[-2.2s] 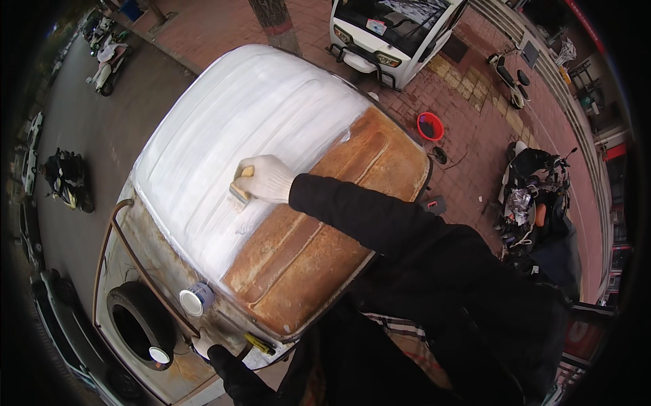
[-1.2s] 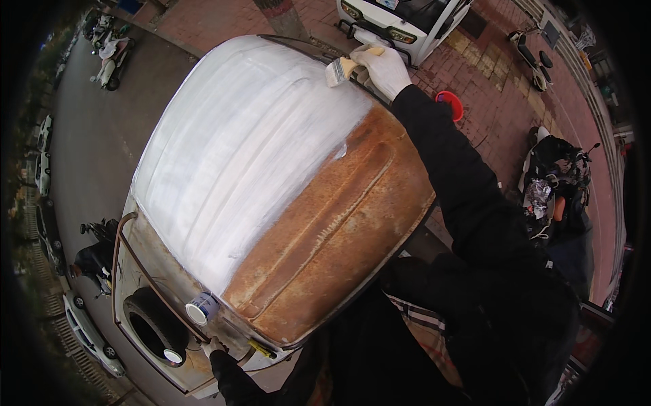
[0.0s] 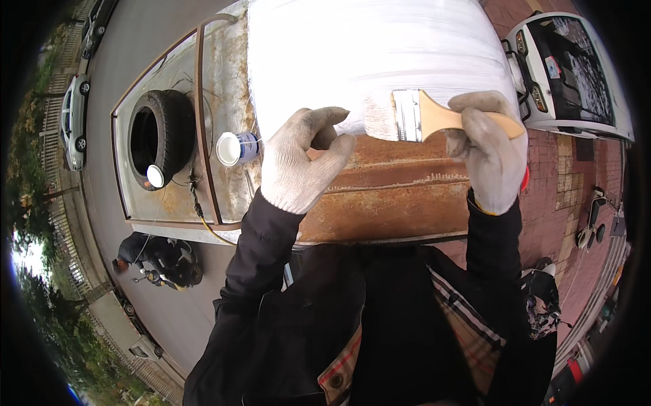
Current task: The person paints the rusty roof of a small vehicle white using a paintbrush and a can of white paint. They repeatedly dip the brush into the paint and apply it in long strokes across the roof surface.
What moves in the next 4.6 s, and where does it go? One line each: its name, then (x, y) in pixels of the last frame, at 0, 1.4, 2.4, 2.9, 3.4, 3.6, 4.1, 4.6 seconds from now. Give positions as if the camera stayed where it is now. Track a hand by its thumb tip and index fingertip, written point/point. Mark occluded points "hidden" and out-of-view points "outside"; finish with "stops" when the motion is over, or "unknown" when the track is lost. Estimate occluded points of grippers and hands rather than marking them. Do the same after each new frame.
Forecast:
wooden-handled paintbrush: (432, 117) (283, 138) (503, 111) (257, 123) (454, 91) (527, 108) (495, 97) (243, 145)
left hand: (346, 140)/(338, 117) (203, 176)/(214, 186) (200, 175)/(216, 187) (208, 177)/(217, 184) (201, 176)/(209, 185) (197, 177)/(207, 187) (200, 177)/(210, 185) (206, 177)/(214, 183)
right hand: (471, 111)/(455, 102) (285, 139)/(291, 136) (494, 103)/(498, 104) (253, 124)/(260, 124) (465, 88)/(459, 86) (540, 106)/(536, 104) (488, 93)/(491, 95) (241, 144)/(251, 142)

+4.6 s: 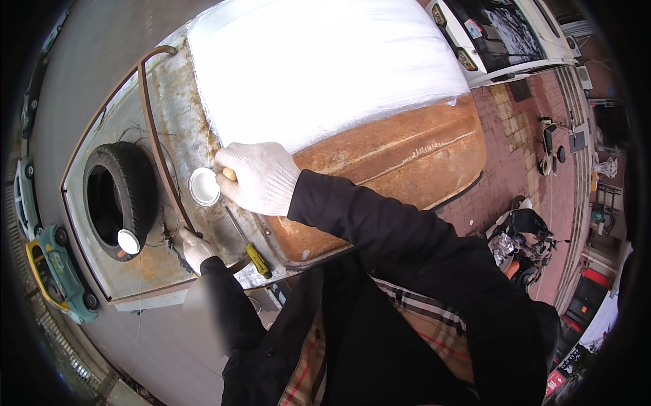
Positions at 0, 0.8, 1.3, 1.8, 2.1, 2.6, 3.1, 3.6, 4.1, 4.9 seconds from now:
wooden-handled paintbrush: (228, 173) (514, 90) (509, 103) (448, 124) (368, 162) (256, 175) (208, 177) (221, 170) (231, 169) (387, 139)
left hand: (181, 228)/(189, 233) (173, 231)/(182, 238) (171, 229)/(182, 235) (178, 227)/(197, 234) (183, 226)/(201, 234) (190, 224)/(202, 232) (191, 222)/(205, 229) (191, 224)/(204, 230) (193, 222)/(203, 230) (184, 224)/(197, 229)
right hand: (227, 171)/(235, 167) (520, 86)/(517, 86) (525, 110)/(522, 106) (471, 114)/(459, 115) (388, 147)/(377, 147) (272, 183)/(265, 166) (202, 182)/(207, 173) (223, 159)/(225, 157) (238, 161)/(237, 159) (404, 133)/(392, 134)

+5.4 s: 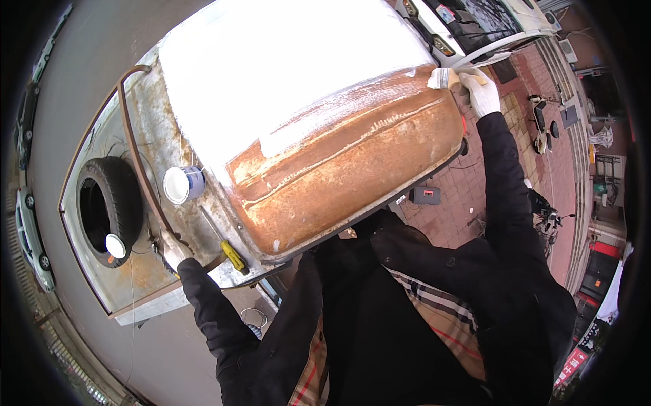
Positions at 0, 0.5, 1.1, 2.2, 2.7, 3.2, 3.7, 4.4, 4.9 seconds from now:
wooden-handled paintbrush: (453, 78) (297, 135) (276, 148) (258, 140) (296, 117) (479, 66) (363, 94) (447, 60) (453, 50)
left hand: (161, 230)/(177, 236) (156, 231)/(172, 238) (160, 233)/(173, 238) (168, 229)/(182, 235) (165, 232)/(179, 239) (154, 236)/(170, 245) (151, 235)/(164, 241) (145, 242)/(162, 252) (143, 243)/(160, 256)
right hand: (458, 73)/(452, 72) (299, 134)/(304, 132) (281, 147)/(288, 146) (259, 139)/(258, 137) (302, 115)/(299, 115) (472, 59)/(472, 60) (364, 89)/(365, 94) (450, 56)/(446, 57) (458, 51)/(453, 51)

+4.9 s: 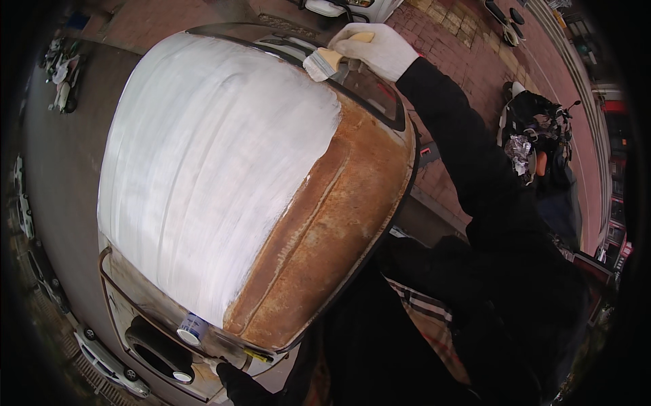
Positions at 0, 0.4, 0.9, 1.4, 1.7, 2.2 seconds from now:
wooden-handled paintbrush: (333, 56) (362, 102) (295, 192) (356, 101) (344, 87) (328, 67)
right hand: (340, 52)/(335, 53) (374, 108)/(369, 104) (316, 192)/(307, 186) (356, 95)/(353, 94) (342, 84)/(340, 80) (324, 78)/(324, 78)

